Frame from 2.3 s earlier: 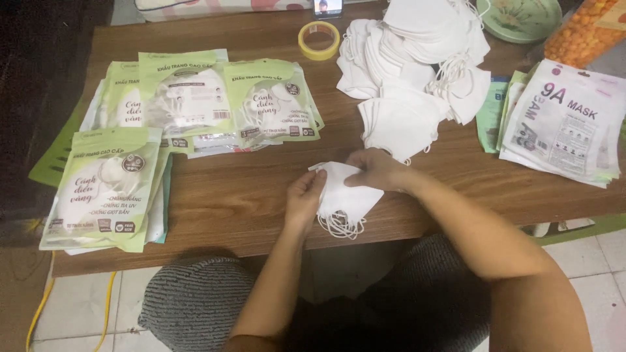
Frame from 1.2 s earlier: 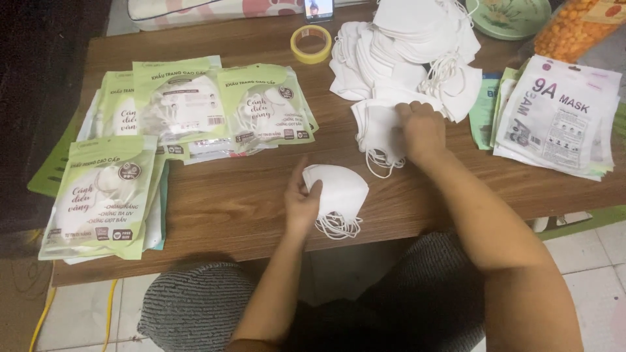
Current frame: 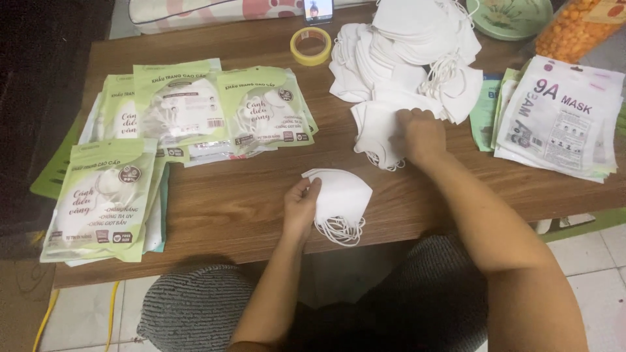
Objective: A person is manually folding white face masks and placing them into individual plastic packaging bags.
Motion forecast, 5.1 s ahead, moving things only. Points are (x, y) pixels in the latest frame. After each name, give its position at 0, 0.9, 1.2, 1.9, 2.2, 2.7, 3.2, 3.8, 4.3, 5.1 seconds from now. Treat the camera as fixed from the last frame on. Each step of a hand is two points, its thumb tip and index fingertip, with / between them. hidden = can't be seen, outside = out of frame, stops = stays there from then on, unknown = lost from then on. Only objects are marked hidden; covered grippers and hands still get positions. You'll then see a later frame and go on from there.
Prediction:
white face mask: (391, 132) (346, 198) (345, 198) (345, 197) hidden hidden hidden hidden hidden hidden
white face mask: hidden (391, 126) (391, 126) (383, 127) (356, 173) (345, 191) (346, 191) (347, 191) hidden hidden
white face mask: hidden hidden hidden hidden (392, 123) (392, 123) (384, 126) (382, 126) (331, 181) (330, 183)
left hand: (319, 179)/(322, 179) (317, 177)/(322, 179) (317, 177)/(322, 178) (316, 178)/(321, 179) (315, 178)/(321, 181) (320, 175)/(325, 180) (321, 177)/(321, 178) (323, 180)/(319, 180) (294, 175)/(303, 172) (321, 182)/(303, 162)
right hand: (397, 140)/(400, 119) (341, 182)/(342, 175) (387, 137)/(389, 122) (398, 118)/(395, 107) (367, 156)/(361, 150) (348, 175)/(350, 169) (393, 145)/(397, 111) (395, 120)/(400, 108) (345, 169)/(347, 165) (331, 174)/(333, 161)

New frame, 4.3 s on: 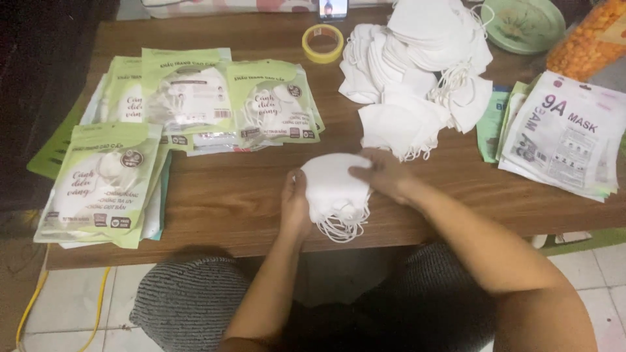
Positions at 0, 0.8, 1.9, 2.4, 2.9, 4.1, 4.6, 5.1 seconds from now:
stack of folded white masks: (337, 194) (336, 188) (310, 177) (321, 181) (318, 180) (338, 188) (340, 191) (336, 187)
small bunch of white masks: hidden hidden (362, 178) (399, 140) (397, 134) stops
white face mask: hidden hidden hidden hidden (403, 132) (342, 186) stops
white face mask: hidden hidden hidden hidden hidden (399, 133) (401, 135) (392, 149)
left hand: (298, 171)/(307, 169) (325, 181)/(308, 159) (294, 172)/(292, 162) (311, 176)/(309, 167) (310, 174)/(308, 164) (316, 175)/(316, 174) (318, 177)/(321, 176) (316, 175)/(312, 176)
right hand: (350, 169)/(352, 165) (335, 173)/(338, 161) (372, 169)/(369, 147) (416, 138)/(421, 117) (419, 122)/(422, 114) (407, 145)/(412, 118) (413, 141)/(414, 117) (402, 138)/(396, 131)

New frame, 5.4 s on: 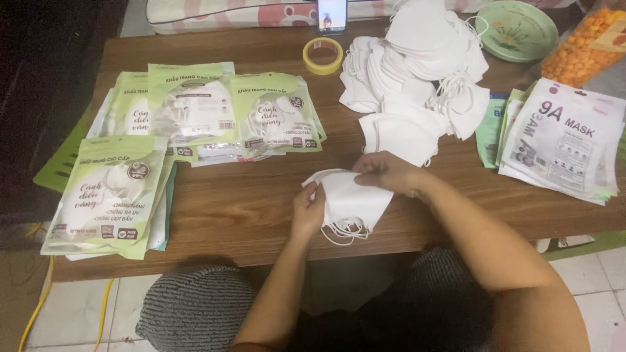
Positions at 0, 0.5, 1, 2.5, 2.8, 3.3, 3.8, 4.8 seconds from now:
white face mask: (405, 135) (405, 135) (400, 141) (358, 206) (350, 205) (351, 203) (351, 203) hidden
white face mask: hidden hidden hidden (403, 140) (403, 140) (403, 140) (396, 141) (351, 205)
right hand: (355, 179)/(352, 177) (350, 183)/(349, 174) (402, 156)/(404, 128) (346, 205)/(346, 182) (341, 206)/(346, 182) (405, 153)/(409, 127) (408, 150)/(416, 123) (345, 205)/(348, 186)

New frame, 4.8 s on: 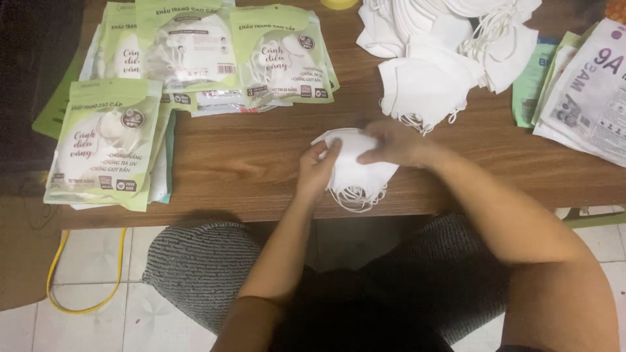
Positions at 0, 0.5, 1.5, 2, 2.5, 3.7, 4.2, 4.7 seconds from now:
white face mask: (426, 90) (419, 92) (363, 158) (363, 160) (362, 160) (362, 159) (361, 159) hidden
white face mask: hidden hidden hidden hidden (442, 57) (437, 65) (412, 67) (356, 152)
right hand: (355, 162)/(360, 141) (431, 109)/(447, 76) (366, 142)/(368, 132) (422, 107)/(433, 71) (425, 104)/(435, 71) (461, 77)/(475, 51) (434, 75)/(446, 58) (373, 147)/(379, 134)

